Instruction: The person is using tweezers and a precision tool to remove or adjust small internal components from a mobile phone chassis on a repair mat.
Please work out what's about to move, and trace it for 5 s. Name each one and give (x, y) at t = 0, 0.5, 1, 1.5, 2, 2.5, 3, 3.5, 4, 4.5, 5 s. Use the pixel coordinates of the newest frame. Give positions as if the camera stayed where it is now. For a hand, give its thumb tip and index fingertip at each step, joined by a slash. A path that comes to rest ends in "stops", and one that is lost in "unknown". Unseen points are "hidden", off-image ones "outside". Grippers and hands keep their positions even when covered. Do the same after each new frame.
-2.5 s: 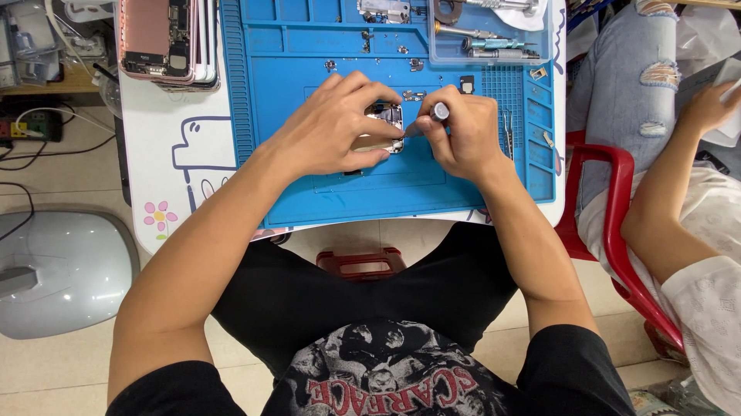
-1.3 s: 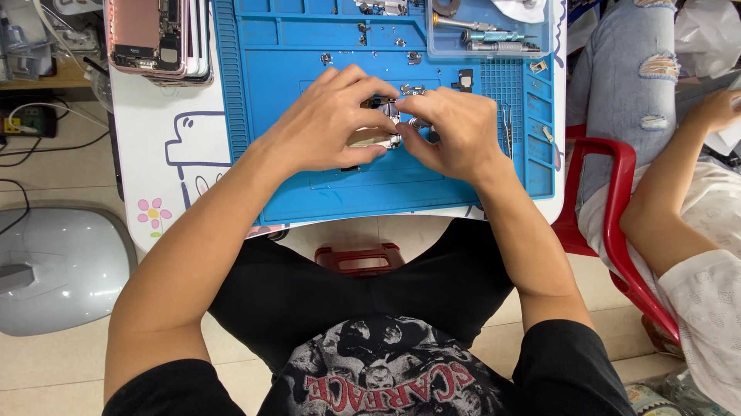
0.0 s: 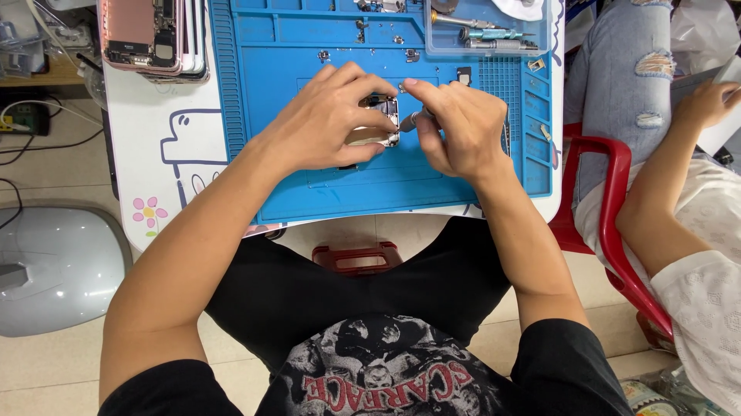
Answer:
silver precision screwdriver: (418, 119) (425, 118) (425, 119) (421, 120) (440, 108) (490, 22) (477, 22) (487, 16) (492, 9) stops
right hand: (424, 107)/(408, 84) (421, 105)/(409, 86) (413, 113)/(405, 89) (422, 108)/(407, 90) (455, 98)/(440, 77) (512, 34)/(503, 27) (501, 36)/(492, 31) (512, 30)/(503, 24) (516, 23)/(506, 15) (519, 35)/(516, 23) (511, 139)/(523, 117)

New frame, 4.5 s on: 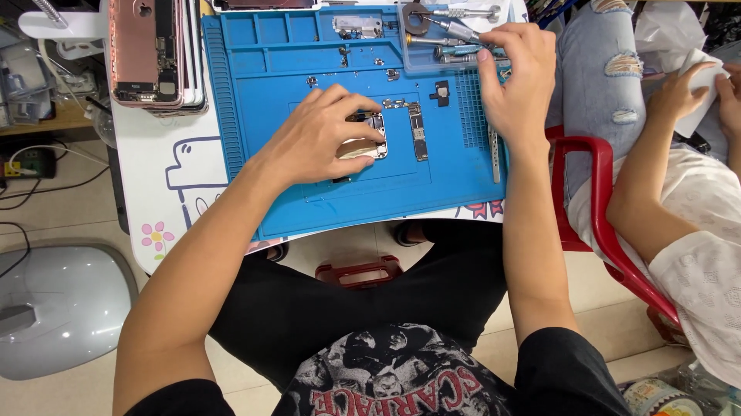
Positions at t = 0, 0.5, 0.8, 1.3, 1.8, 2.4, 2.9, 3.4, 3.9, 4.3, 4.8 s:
curved metal tweezers: (494, 155) (494, 155) (502, 136) (494, 126) (504, 191) (434, 129) (416, 145) (410, 146) (412, 147) (414, 142) (417, 140)
right hand: (486, 51)/(482, 41) (492, 145)/(500, 124) (497, 139)/(496, 121) (492, 136)/(483, 132) (488, 176)/(513, 155) (408, 126)/(407, 131) (397, 144)/(402, 146) (395, 143)/(402, 145) (395, 145)/(402, 145) (398, 140)/(402, 145) (403, 137)/(403, 143)

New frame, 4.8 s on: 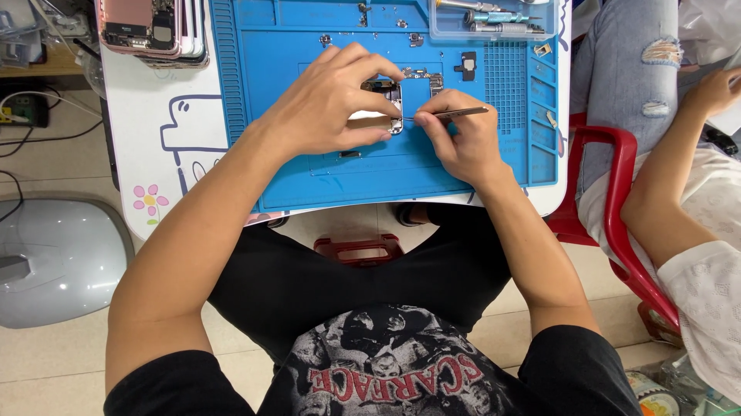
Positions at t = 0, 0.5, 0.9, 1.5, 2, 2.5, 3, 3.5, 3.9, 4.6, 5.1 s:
curved metal tweezers: (449, 113) (460, 101) (472, 98) (464, 109) (463, 109) (442, 139) (399, 166) (394, 169) (393, 170) (444, 141) (445, 144)
left hand: (392, 134)/(394, 120) (401, 121)/(391, 118) (403, 105)/(395, 108) (409, 103)/(393, 108) (407, 108)/(390, 111) (394, 102)/(388, 96) (390, 108)/(381, 100) (390, 101)/(381, 99) (391, 105)/(381, 103) (392, 108)/(383, 100) (389, 101)/(381, 101)
right hand: (421, 110)/(420, 117) (429, 101)/(423, 119) (447, 96)/(440, 103) (434, 105)/(437, 106) (431, 104)/(434, 109) (406, 142)/(409, 142) (367, 176)/(372, 172) (363, 181)/(359, 172) (361, 181)/(359, 173) (411, 135)/(408, 134) (422, 128)/(416, 133)

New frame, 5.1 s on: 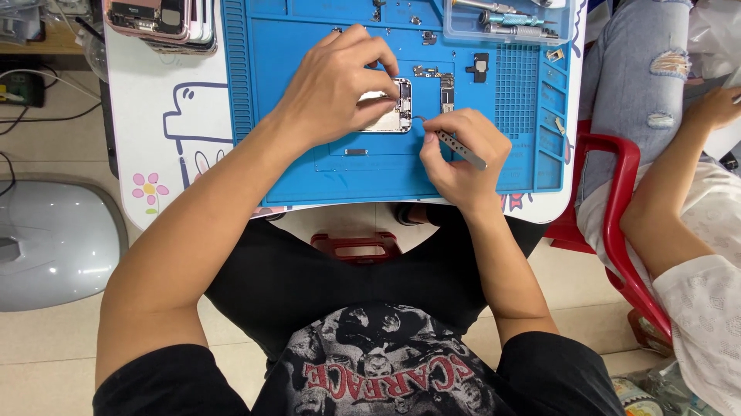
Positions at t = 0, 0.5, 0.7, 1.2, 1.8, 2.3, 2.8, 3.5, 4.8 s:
curved metal tweezers: (454, 144) (446, 144) (452, 146) (405, 181) (388, 174) (389, 169) (387, 175) (387, 163) (528, 148)
right hand: (432, 127)/(425, 131) (427, 127)/(418, 128) (427, 127)/(421, 131) (378, 172)/(377, 170) (366, 168)/(373, 169) (366, 169)/(370, 167) (362, 175)/(367, 170) (367, 161)/(371, 163) (445, 278)/(438, 269)

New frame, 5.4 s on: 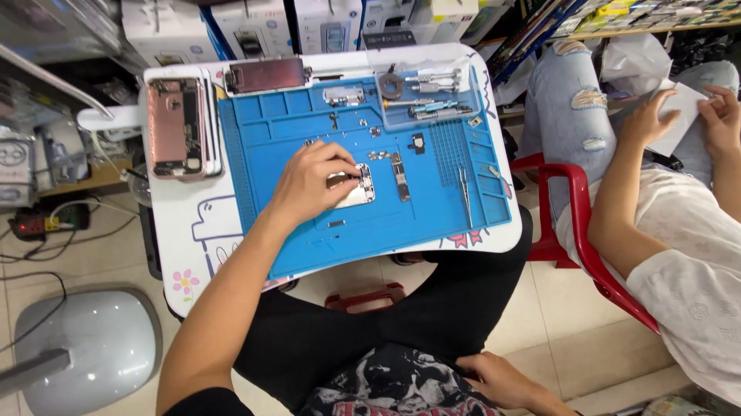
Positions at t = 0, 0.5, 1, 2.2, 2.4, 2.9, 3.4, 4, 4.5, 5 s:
right hand: (452, 374)/(455, 380) (432, 358)/(423, 332) (490, 366)/(490, 347) (633, 147)/(654, 109) (659, 153)/(670, 110) (638, 166)/(652, 128) (414, 358)/(396, 340) (445, 344)/(450, 332) unknown

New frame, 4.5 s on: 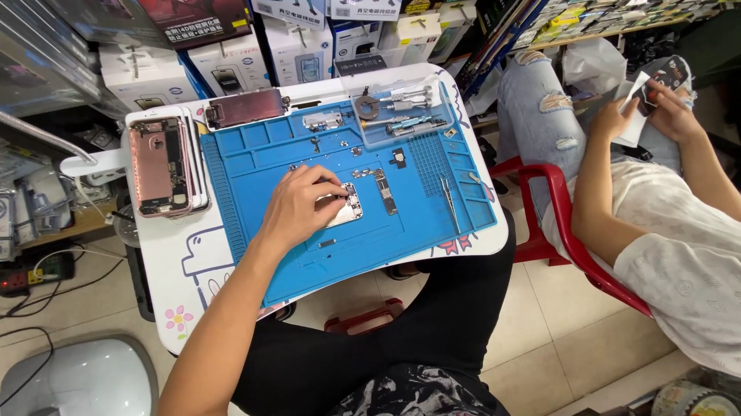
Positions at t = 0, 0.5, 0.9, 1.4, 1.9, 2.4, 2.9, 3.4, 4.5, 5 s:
silver precision screwdriver: (404, 105) (404, 105) (404, 105) (404, 105) (403, 108) (391, 158) (374, 178) (370, 185) (369, 187) (363, 191)

